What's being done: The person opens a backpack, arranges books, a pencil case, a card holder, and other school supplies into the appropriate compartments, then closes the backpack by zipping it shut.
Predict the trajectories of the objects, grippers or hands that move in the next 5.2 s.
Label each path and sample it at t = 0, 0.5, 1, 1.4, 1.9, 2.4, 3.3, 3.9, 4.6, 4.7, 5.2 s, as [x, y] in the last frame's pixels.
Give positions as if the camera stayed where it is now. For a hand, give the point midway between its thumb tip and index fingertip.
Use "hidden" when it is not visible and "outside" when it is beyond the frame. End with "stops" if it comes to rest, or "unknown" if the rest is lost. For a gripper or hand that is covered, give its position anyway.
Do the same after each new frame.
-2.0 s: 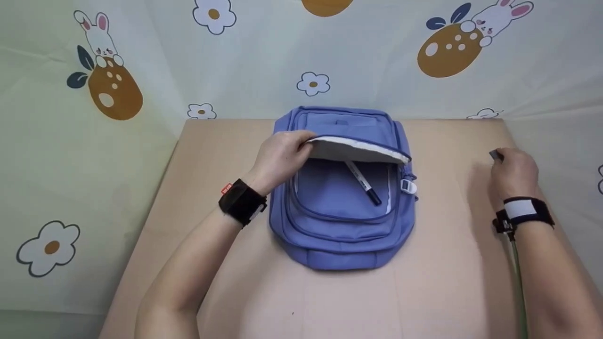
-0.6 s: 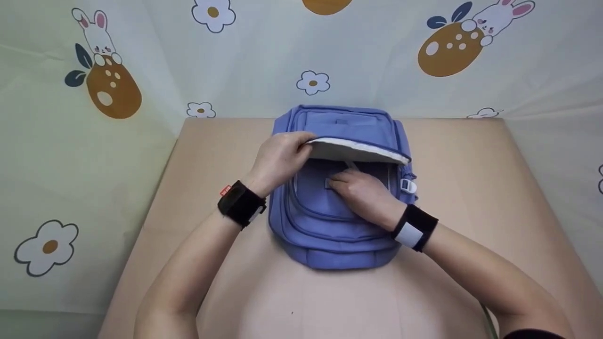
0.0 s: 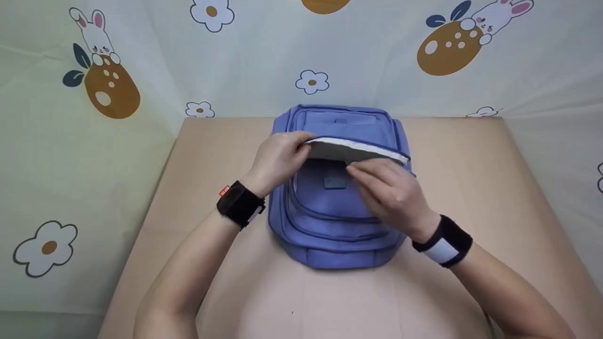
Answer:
left hand: [310, 144] [310, 147] [309, 174] [308, 193] [305, 200] [340, 209] [349, 215] [349, 215] [349, 215] [350, 215] [376, 211]
right hand: [351, 175] [386, 161] [385, 189] [378, 212] [372, 220] [371, 221] [397, 166] [400, 169] [403, 200] stops

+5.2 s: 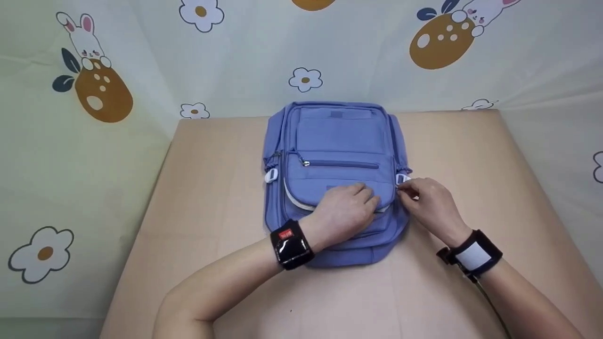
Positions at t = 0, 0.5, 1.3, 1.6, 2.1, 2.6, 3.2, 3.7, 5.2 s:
left hand: [372, 207] [377, 203] [375, 205] [368, 207] [318, 206] [315, 208] [316, 208] [306, 206] [294, 202]
right hand: [396, 193] [396, 193] [390, 218] [388, 217] [391, 216] [382, 222] [347, 227] [351, 227] [315, 224]

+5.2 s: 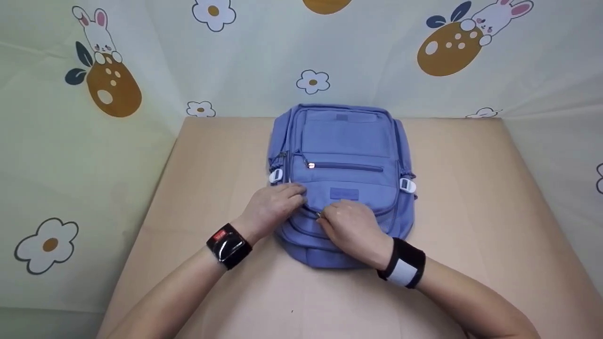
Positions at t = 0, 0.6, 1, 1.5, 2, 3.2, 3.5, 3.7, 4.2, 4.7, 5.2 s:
left hand: [299, 202] [299, 202] [299, 203] [305, 204] [322, 220] [282, 204] [281, 205] [281, 204] [277, 191] [276, 175] unknown
right hand: [320, 225] [343, 218] [368, 217] [367, 217] [367, 218] [352, 217] [322, 218] stops

